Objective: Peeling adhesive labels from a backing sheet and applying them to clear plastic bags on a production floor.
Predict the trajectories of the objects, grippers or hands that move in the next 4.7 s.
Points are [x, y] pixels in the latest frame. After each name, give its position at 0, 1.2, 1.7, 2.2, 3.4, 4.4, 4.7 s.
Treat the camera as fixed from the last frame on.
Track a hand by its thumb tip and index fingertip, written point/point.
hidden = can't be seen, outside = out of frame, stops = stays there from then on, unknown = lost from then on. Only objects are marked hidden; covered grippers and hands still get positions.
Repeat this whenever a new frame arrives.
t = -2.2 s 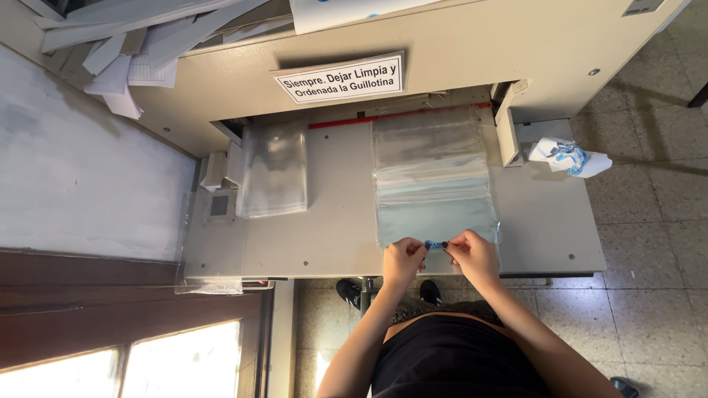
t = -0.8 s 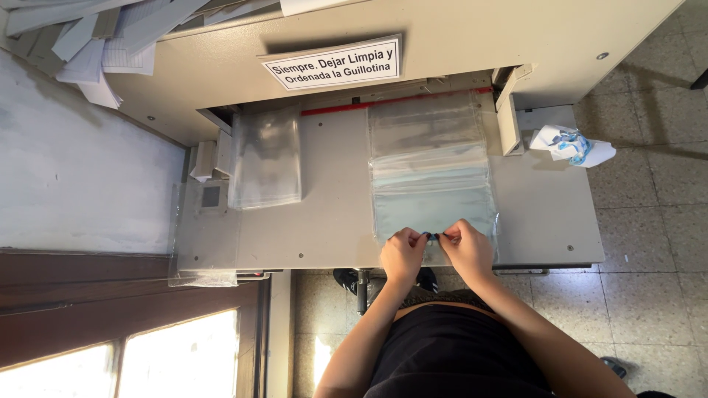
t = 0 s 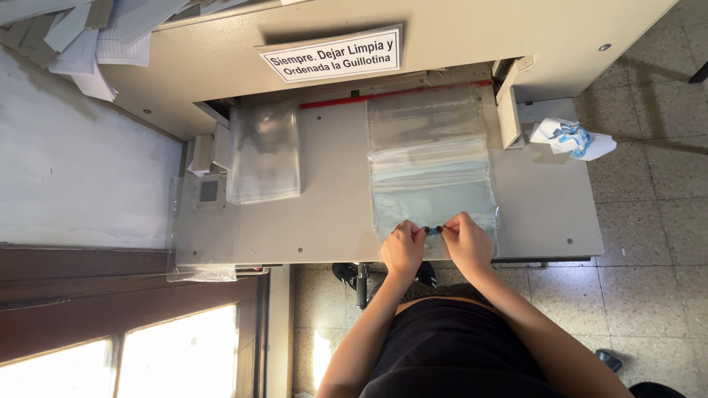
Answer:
blue adhesive label: [433, 231] [430, 233] [429, 233] [429, 234] [437, 242] [429, 136] [429, 136]
clear plastic bag: [433, 202] [433, 202] [433, 202] [433, 202] [431, 200] [431, 137] [430, 128]
left hand: [424, 233]/[418, 239] [425, 233]/[415, 238] [424, 233]/[415, 239] [425, 234]/[415, 240] [428, 238]/[418, 239] [409, 115]/[413, 100] [428, 135]/[438, 127]
right hand: [441, 231]/[449, 229] [440, 231]/[449, 229] [439, 232]/[447, 229] [440, 233]/[447, 229] [498, 242]/[501, 236] [489, 245]/[487, 234] [495, 248]/[488, 238]

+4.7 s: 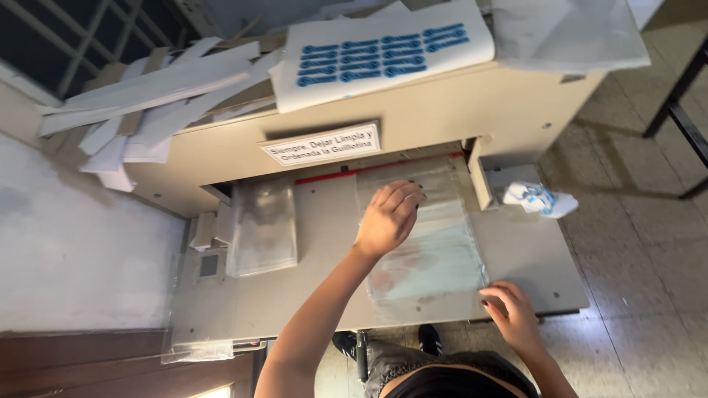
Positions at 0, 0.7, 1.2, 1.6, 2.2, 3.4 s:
blue adhesive label: hidden hidden [377, 25] [381, 20] hidden [474, 203]
white backing sheet of blue labels: [382, 55] [392, 35] [402, 32] [402, 30] [477, 174] [456, 227]
left hand: [411, 203]/[419, 196] [330, 64]/[341, 56] [336, 26]/[364, 6] [356, 20]/[369, 5] [412, 164]/[431, 155] [497, 241]/[495, 221]
right hand: [488, 302]/[480, 293] [491, 303]/[483, 294] [490, 303]/[483, 297] [493, 303]/[484, 296] [563, 176]/[598, 158] [514, 235]/[506, 219]

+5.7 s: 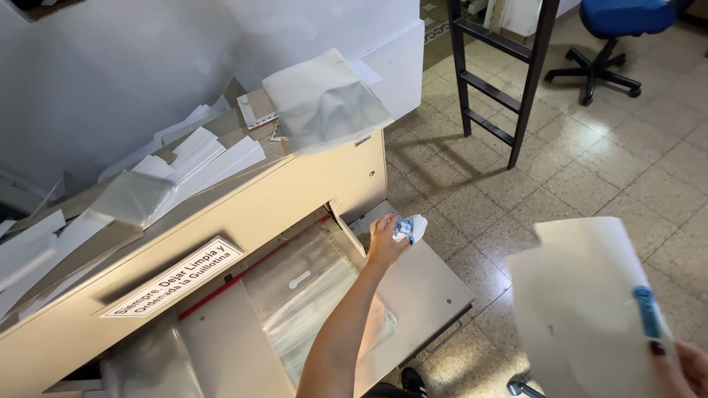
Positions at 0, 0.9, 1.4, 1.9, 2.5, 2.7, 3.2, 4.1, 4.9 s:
blue adhesive label: [648, 314] [471, 250] [332, 264] [220, 289] outside outside [275, 358] [349, 345] [351, 366]
white backing sheet of blue labels: [592, 315] [449, 262] [359, 284] [331, 291] [161, 125] [197, 172] [159, 222] stops
left hand: [408, 240]/[399, 217] [482, 287]/[472, 262] [332, 307]/[330, 291] [214, 318]/[218, 295] outside outside [284, 376]/[283, 373] [343, 381]/[331, 364] [343, 378]/[342, 381]
right hand: [653, 348]/[661, 343] [493, 281]/[489, 283] [382, 289]/[371, 276] [330, 285]/[322, 272] [148, 192]/[143, 202] [197, 217]/[180, 204] [308, 356]/[303, 348] [359, 338]/[350, 329] [363, 360]/[356, 352]

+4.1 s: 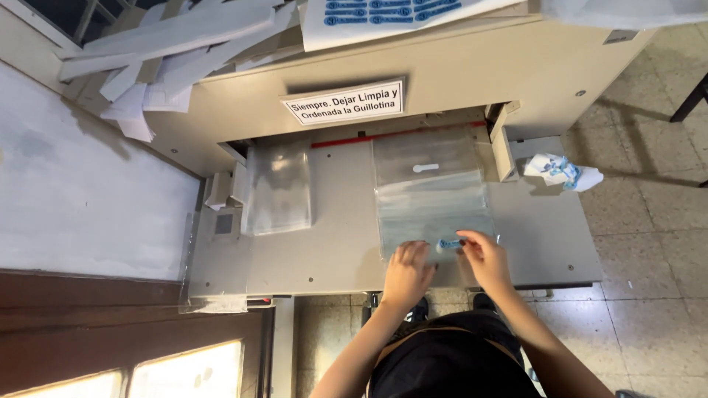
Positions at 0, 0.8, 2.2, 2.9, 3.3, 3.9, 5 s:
blue adhesive label: [450, 244] [441, 261] [439, 262] [438, 261] [439, 260] [427, 159] [427, 159]
clear plastic bag: [436, 224] [436, 224] [436, 224] [436, 224] [436, 224] [436, 224] [428, 159]
left hand: [431, 267]/[427, 248] [427, 265]/[425, 267] [427, 265]/[422, 271] [426, 264]/[422, 269] [427, 266]/[421, 270] [418, 265]/[410, 266] [399, 145]/[396, 128]
right hand: [463, 243]/[458, 232] [453, 263]/[451, 254] [453, 261]/[448, 252] [450, 260]/[446, 250] [451, 260]/[445, 254] [480, 262]/[476, 243] [536, 282]/[534, 267]

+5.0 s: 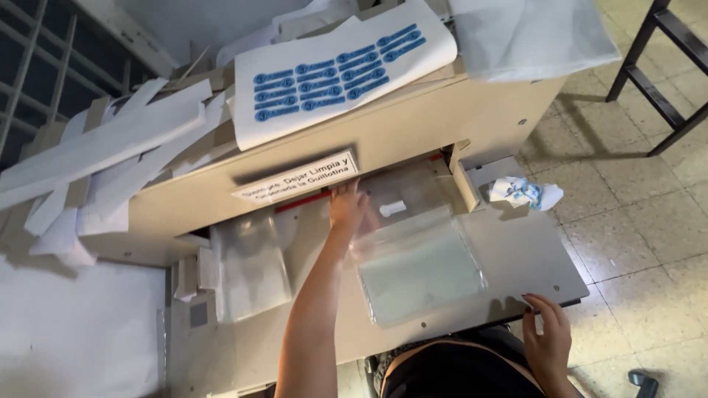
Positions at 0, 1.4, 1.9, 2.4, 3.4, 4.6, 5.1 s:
white backing sheet of blue labels: [341, 75] [341, 75] [349, 72] [335, 92] stops
clear plastic bag: [396, 201] [404, 222] stops
stack of clear plastic bags: [419, 273] [419, 273] [419, 273] [419, 273] [422, 280] [426, 293] [432, 289]
left hand: [364, 194]/[357, 177] [393, 203]/[402, 192] [394, 97]/[391, 77] [433, 318]/[423, 284] [402, 256]/[403, 240] [419, 338]/[399, 304] [413, 340]/[414, 334]
right hand: [529, 313]/[523, 298] [505, 307]/[494, 294] [510, 311]/[500, 297] [475, 316]/[469, 291] [456, 278]/[479, 256] [479, 298]/[487, 269] [472, 324]/[465, 315]

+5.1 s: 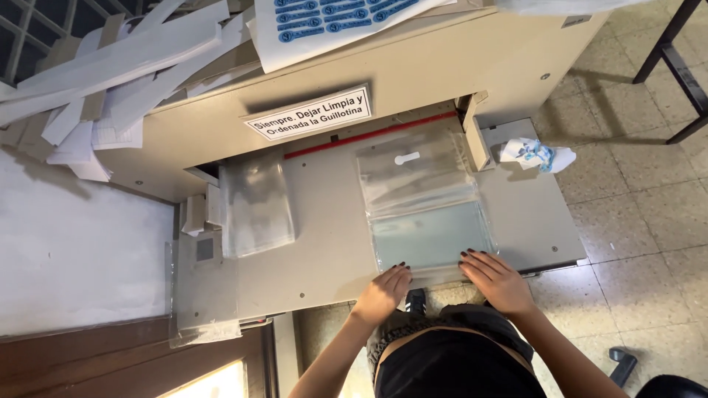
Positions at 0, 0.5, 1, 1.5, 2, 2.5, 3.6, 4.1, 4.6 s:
left hand: [409, 283]/[409, 278] [401, 256]/[405, 253] [466, 276]/[464, 248] [461, 251]/[458, 219] [390, 264]/[394, 234] [442, 238]/[434, 208] [441, 286]/[449, 260] [436, 284]/[441, 256] [387, 74]/[388, 43]
right hand: [467, 274]/[461, 265] [468, 259]/[463, 257] [465, 251]/[463, 252] [475, 278]/[472, 277] [468, 288]/[457, 269] [471, 291]/[458, 273] [485, 282]/[468, 262] [495, 286]/[480, 255] [487, 161]/[488, 130]

